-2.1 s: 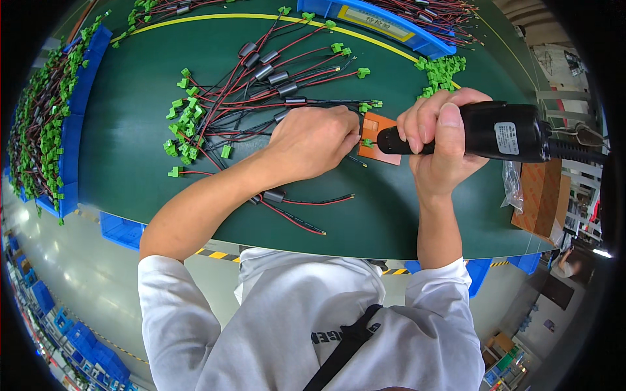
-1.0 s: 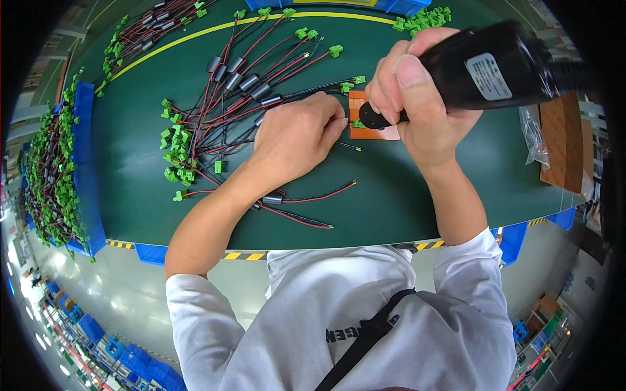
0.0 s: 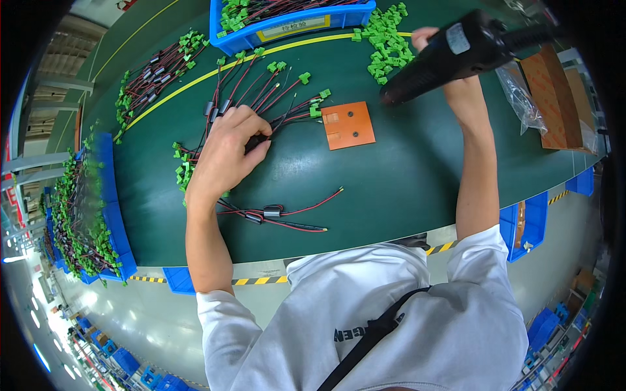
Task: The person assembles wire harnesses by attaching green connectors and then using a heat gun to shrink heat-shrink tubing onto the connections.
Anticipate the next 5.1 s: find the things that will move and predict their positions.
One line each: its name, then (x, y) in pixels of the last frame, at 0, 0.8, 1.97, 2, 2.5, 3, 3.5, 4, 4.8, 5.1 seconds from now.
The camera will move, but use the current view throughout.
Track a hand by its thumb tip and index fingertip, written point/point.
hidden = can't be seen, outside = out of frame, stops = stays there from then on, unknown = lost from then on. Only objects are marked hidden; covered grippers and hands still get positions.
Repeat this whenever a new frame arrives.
black electric screwdriver: (445, 59) (447, 141) stops
red and black wire harness with ferrite: (273, 211) (261, 211) (244, 153) (243, 154) (242, 156) (244, 154) (243, 155) (246, 153) (250, 153) (252, 151)
green terminal connector: hidden (364, 87) (337, 114) (337, 114) (333, 126) (337, 118) (332, 129) (334, 132) stops
left hand: (264, 147)/(265, 136) (282, 201)/(295, 192) (319, 156)/(320, 151) (318, 156)/(320, 153) (313, 148)/(316, 150) (314, 146)/(317, 149) (310, 142)/(313, 146) (316, 149)/(318, 150) (316, 142)/(313, 145) (319, 141)/(315, 138)
right hand: (424, 55)/(411, 38) (369, 93)/(352, 77) (336, 125)/(323, 105) (336, 126)/(323, 107) (335, 134)/(321, 117) (340, 129)/(326, 115) (337, 132)/(325, 120) (338, 134)/(327, 122) (340, 139)/(329, 126) (342, 141)/(334, 128)

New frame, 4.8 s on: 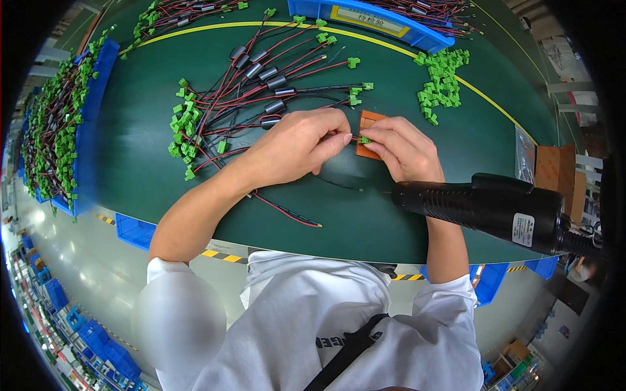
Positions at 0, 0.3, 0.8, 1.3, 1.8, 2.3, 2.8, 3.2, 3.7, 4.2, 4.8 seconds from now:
black electric screwdriver: (484, 208) (484, 208) (491, 173) (466, 126) (456, 120) (467, 125) (446, 99) (476, 110) (496, 191) stops
red and black wire harness with ferrite: (271, 122) (272, 121) (274, 122) (273, 123) (274, 121) (272, 123) (268, 122) (270, 123) (281, 90) (268, 91) (268, 91)
red and black wire harness with ferrite: (251, 194) (251, 194) (251, 194) (251, 194) (251, 194) (251, 194) (251, 194) (251, 194) (251, 194) (264, 159) (268, 149)
green terminal connector: (364, 141) (365, 142) (367, 142) (366, 142) (367, 141) (367, 143) (361, 143) (366, 142) (369, 86) hidden hidden
green terminal connector: hidden hidden hidden hidden hidden hidden hidden hidden hidden (421, 96) (383, 116)
left hand: (347, 142)/(340, 143) (348, 141)/(343, 136) (349, 140)/(343, 137) (348, 140)/(342, 141) (349, 139)/(340, 141) (349, 138)/(344, 135) (345, 139)/(339, 137) (336, 146)/(335, 134) (281, 114)/(288, 97) (307, 154)/(312, 147) (343, 148)/(338, 144)
right hand: (369, 148)/(367, 132) (368, 151)/(368, 135) (464, 157)/(502, 113) (444, 97)/(465, 74) (416, 92)/(438, 78) (431, 98)/(451, 72) (392, 85)/(408, 70) (427, 90)/(439, 66) (430, 109)/(439, 104) (423, 103)/(420, 90) (384, 122)/(375, 109)

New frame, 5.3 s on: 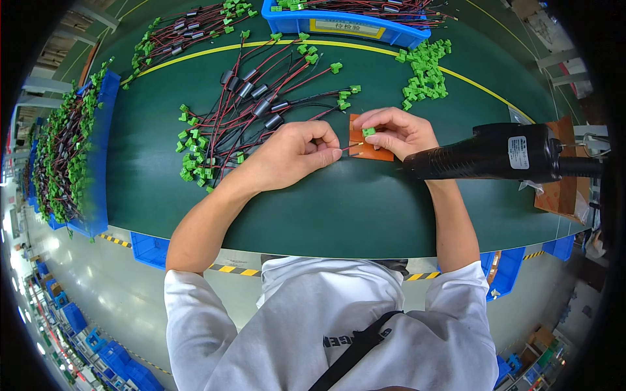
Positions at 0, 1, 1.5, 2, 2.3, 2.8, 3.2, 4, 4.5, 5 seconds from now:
black electric screwdriver: (486, 156) (486, 156) (486, 156) (486, 156) (486, 156) (470, 125) (437, 115) (427, 107) (444, 113) (433, 98)
red and black wire harness with ferrite: (269, 156) (268, 146) (269, 139) stops
green terminal connector: (369, 132) (363, 139) (359, 142) stops
right hand: (368, 136)/(362, 122) (363, 147)/(359, 132) (365, 147)/(356, 131) (361, 149)/(357, 136) (366, 146)/(365, 135) (451, 116)/(469, 73) (404, 91)/(424, 64) (385, 89)/(399, 78) (398, 90)/(412, 66) (379, 81)/(391, 81)

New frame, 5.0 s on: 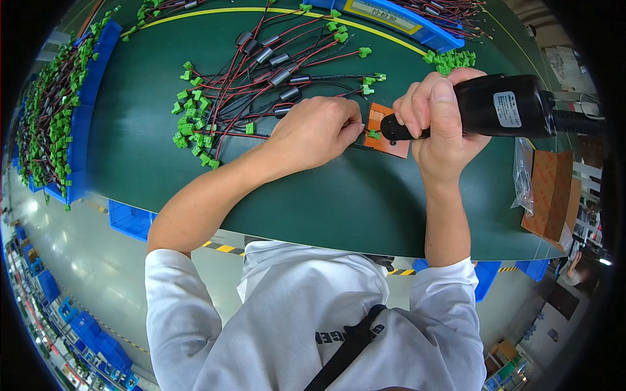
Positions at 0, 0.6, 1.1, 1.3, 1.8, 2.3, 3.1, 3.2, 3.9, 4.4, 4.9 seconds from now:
black electric screwdriver: (471, 110) (492, 118) (510, 157) stops
red and black wire harness with ferrite: (291, 95) (291, 95) (291, 95) (289, 95) (290, 95) hidden hidden hidden hidden (278, 121) (278, 121)
red and black wire harness with ferrite: (281, 77) (281, 77) (281, 77) (281, 77) (281, 77) (281, 77) (281, 77) (281, 77) (281, 77) (284, 76) (282, 107)
red and black wire harness with ferrite: (283, 110) (284, 111) (283, 135) stops
left hand: (357, 126)/(351, 125) (358, 130)/(350, 124) (336, 143)/(331, 139) (337, 144)/(333, 138) (337, 142)/(336, 132) (334, 143)/(333, 130) (336, 137)/(335, 113) (336, 137)/(335, 112) (338, 140)/(337, 115) (295, 85)/(287, 74) (275, 67)/(274, 62)
right hand: (428, 80)/(439, 83) (493, 110)/(479, 72) (381, 92)/(383, 87) (374, 94)/(368, 85) (371, 96)/(372, 89) (383, 85)/(379, 70) (386, 86)/(379, 78) (386, 88)/(378, 78) (353, 41)/(344, 29) (351, 55)/(350, 46) (358, 79)/(355, 69)

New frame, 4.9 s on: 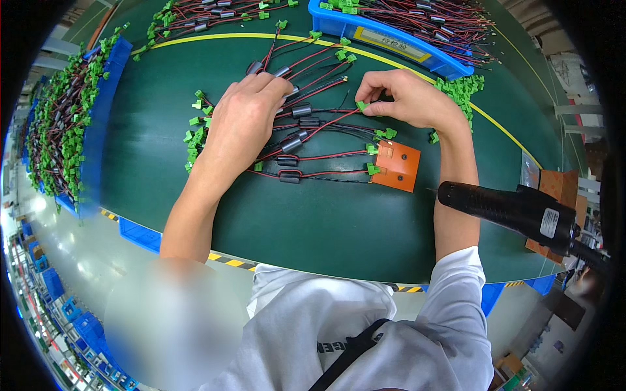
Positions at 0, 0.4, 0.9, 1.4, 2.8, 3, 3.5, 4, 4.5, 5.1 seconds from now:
red and black wire harness with ferrite: (291, 92) (287, 91) (268, 85) (260, 100) (272, 150) (273, 154) (274, 175) (304, 180) (290, 166) (281, 160)
green terminal connector: hidden hidden hidden hidden hidden hidden hidden hidden (441, 128) (393, 160)
left hand: (285, 100)/(284, 94) (283, 115)/(270, 105) (280, 98)/(273, 85) (285, 96)/(265, 92) (335, 153)/(325, 140) (329, 157)/(328, 142) (340, 186)/(363, 173) (371, 184)/(374, 174) (352, 156)/(349, 147) (350, 185)/(346, 173)
right hand: (367, 110)/(364, 99) (367, 107)/(365, 96) (367, 106)/(364, 94) (364, 104)/(360, 88) (365, 75)/(354, 41) (363, 76)/(352, 43) (402, 85)/(397, 60) (434, 145)/(441, 131) (444, 134)/(443, 122) (392, 167)/(390, 151)

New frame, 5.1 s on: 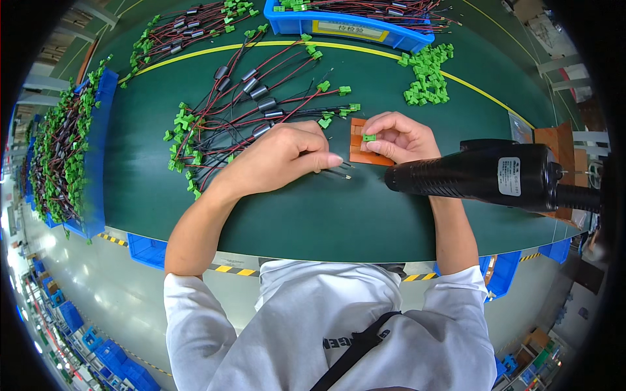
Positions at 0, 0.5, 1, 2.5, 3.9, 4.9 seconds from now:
black electric screwdriver: (476, 175) (476, 175) (476, 175) (476, 175) (431, 120) (434, 104)
green terminal connector: (369, 139) (368, 142) (364, 144) (357, 148) stops
left hand: (329, 169)/(324, 158) (334, 154)/(331, 147) (334, 151)/(333, 148) (340, 150)/(336, 147) (343, 146)/(338, 145) (344, 146)/(338, 145)
right hand: (369, 146)/(364, 130) (369, 149)/(363, 131) (367, 148)/(362, 135) (499, 144)/(492, 93) (393, 100)/(408, 80) (397, 86)/(405, 76)

